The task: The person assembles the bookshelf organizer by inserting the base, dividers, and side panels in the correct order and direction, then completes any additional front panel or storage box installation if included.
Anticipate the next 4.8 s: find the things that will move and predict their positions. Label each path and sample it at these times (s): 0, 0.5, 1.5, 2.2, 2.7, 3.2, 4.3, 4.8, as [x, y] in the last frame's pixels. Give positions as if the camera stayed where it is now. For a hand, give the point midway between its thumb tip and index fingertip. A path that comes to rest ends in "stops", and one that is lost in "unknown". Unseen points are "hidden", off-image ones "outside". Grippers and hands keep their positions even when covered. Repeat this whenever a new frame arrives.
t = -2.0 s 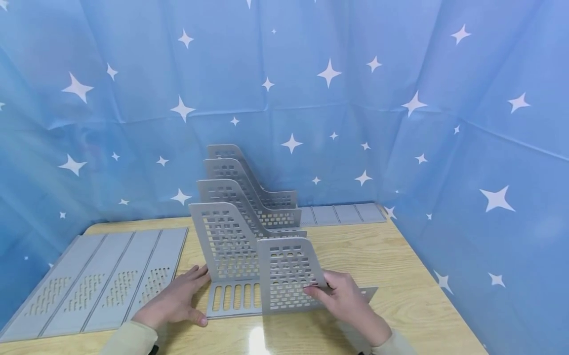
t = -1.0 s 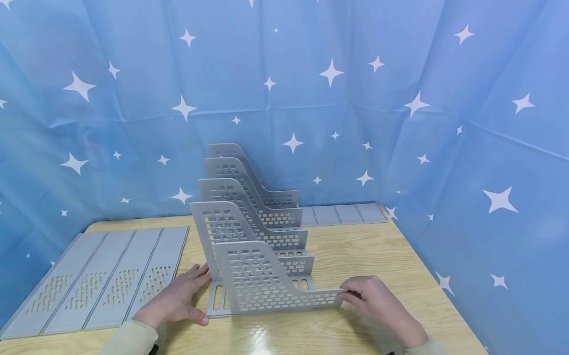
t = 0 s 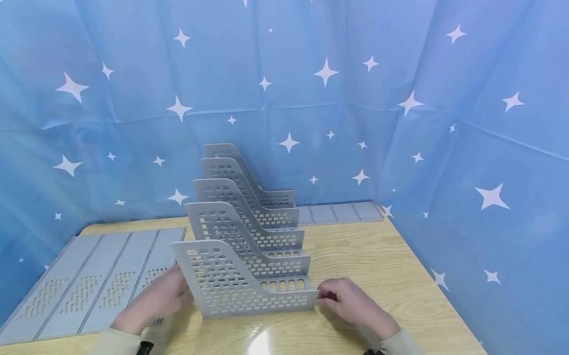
gray perforated side panel: [227, 286] [230, 286] [212, 290] [276, 306] [339, 310] [353, 306] [368, 306] [368, 314]
gray slotted base with dividers: [247, 235] [247, 235] [238, 226] [284, 234] [330, 234] [345, 234] [356, 234] [352, 238]
large gray grooved back panel: [102, 280] [102, 280] [102, 280] [102, 280] [102, 280] [108, 282] [182, 279] [202, 286]
left hand: [207, 271] [215, 208] [163, 227] [185, 252] [171, 262] [170, 280] [183, 285] [217, 299]
right hand: [324, 301] [319, 267] [295, 239] [341, 230] [386, 225] [400, 224] [414, 219] [405, 217]

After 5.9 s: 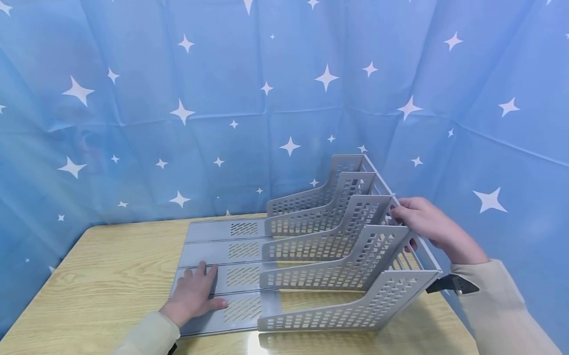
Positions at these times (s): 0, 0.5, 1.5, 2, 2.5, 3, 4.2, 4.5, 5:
gray perforated side panel: [368, 310] [366, 305] [372, 302] [372, 300] [372, 298] [364, 303] stops
large gray grooved back panel: [226, 269] [226, 269] [225, 266] [220, 265] [221, 265] [213, 263] stops
left hand: [229, 284] [229, 284] [226, 283] [221, 281] [221, 282] [262, 280] [270, 254] stops
right hand: [398, 215] [395, 212] [323, 312] [332, 305] [323, 303] [397, 204] [394, 214] stops

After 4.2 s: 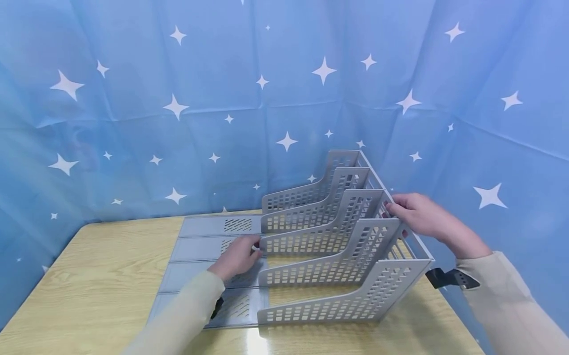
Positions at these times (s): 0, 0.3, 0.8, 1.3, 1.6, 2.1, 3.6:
gray perforated side panel: [365, 301] [364, 301] [363, 304] [365, 318] [366, 318] [369, 318] [377, 322]
gray slotted base with dividers: [343, 235] [343, 234] [344, 236] [340, 244] [340, 244] [340, 244] [341, 249]
large gray grooved back panel: [211, 262] [211, 262] [211, 262] [206, 273] stops
left hand: [268, 252] [265, 251] [265, 255] [263, 236] [266, 236] [263, 238] [261, 220]

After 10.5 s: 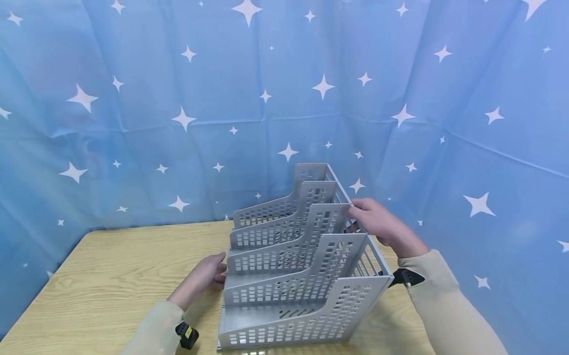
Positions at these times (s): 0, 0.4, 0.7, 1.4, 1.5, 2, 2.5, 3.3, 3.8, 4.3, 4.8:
gray perforated side panel: [322, 323] [308, 314] [284, 306] [231, 293] [228, 290] [208, 283] [203, 276] [200, 265] [199, 266] [198, 268] [196, 269]
gray slotted base with dividers: [302, 257] [301, 246] [292, 242] [281, 257] [278, 255] [270, 256] [267, 254] [269, 265] stops
large gray grooved back panel: [276, 278] [261, 259] [239, 240] [247, 215] [247, 213] [252, 208] [253, 205] [268, 209] [267, 211] [266, 212] [263, 213]
left hand: [229, 256] [218, 263] [202, 239] [196, 196] [197, 192] [199, 188] [195, 192] [208, 181] [224, 179] [228, 192] [227, 195]
right hand: [353, 217] [367, 222] [370, 233] [338, 292] [341, 301] [354, 255] [349, 256] [351, 297] [356, 198] [327, 185] [325, 182]

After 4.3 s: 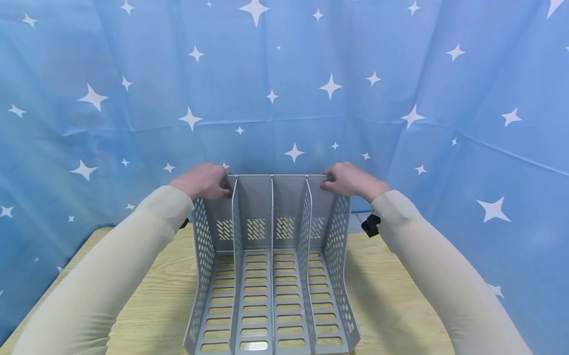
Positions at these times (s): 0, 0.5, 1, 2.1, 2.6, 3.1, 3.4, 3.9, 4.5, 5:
left hand: [234, 192] [232, 195] [231, 195] [237, 194] [255, 181] [265, 192] [262, 191] [261, 191] [262, 189] [257, 186]
right hand: [334, 186] [331, 183] [327, 186] [330, 192] [311, 179] [301, 186] [301, 188] [301, 194] [300, 192] [301, 189]

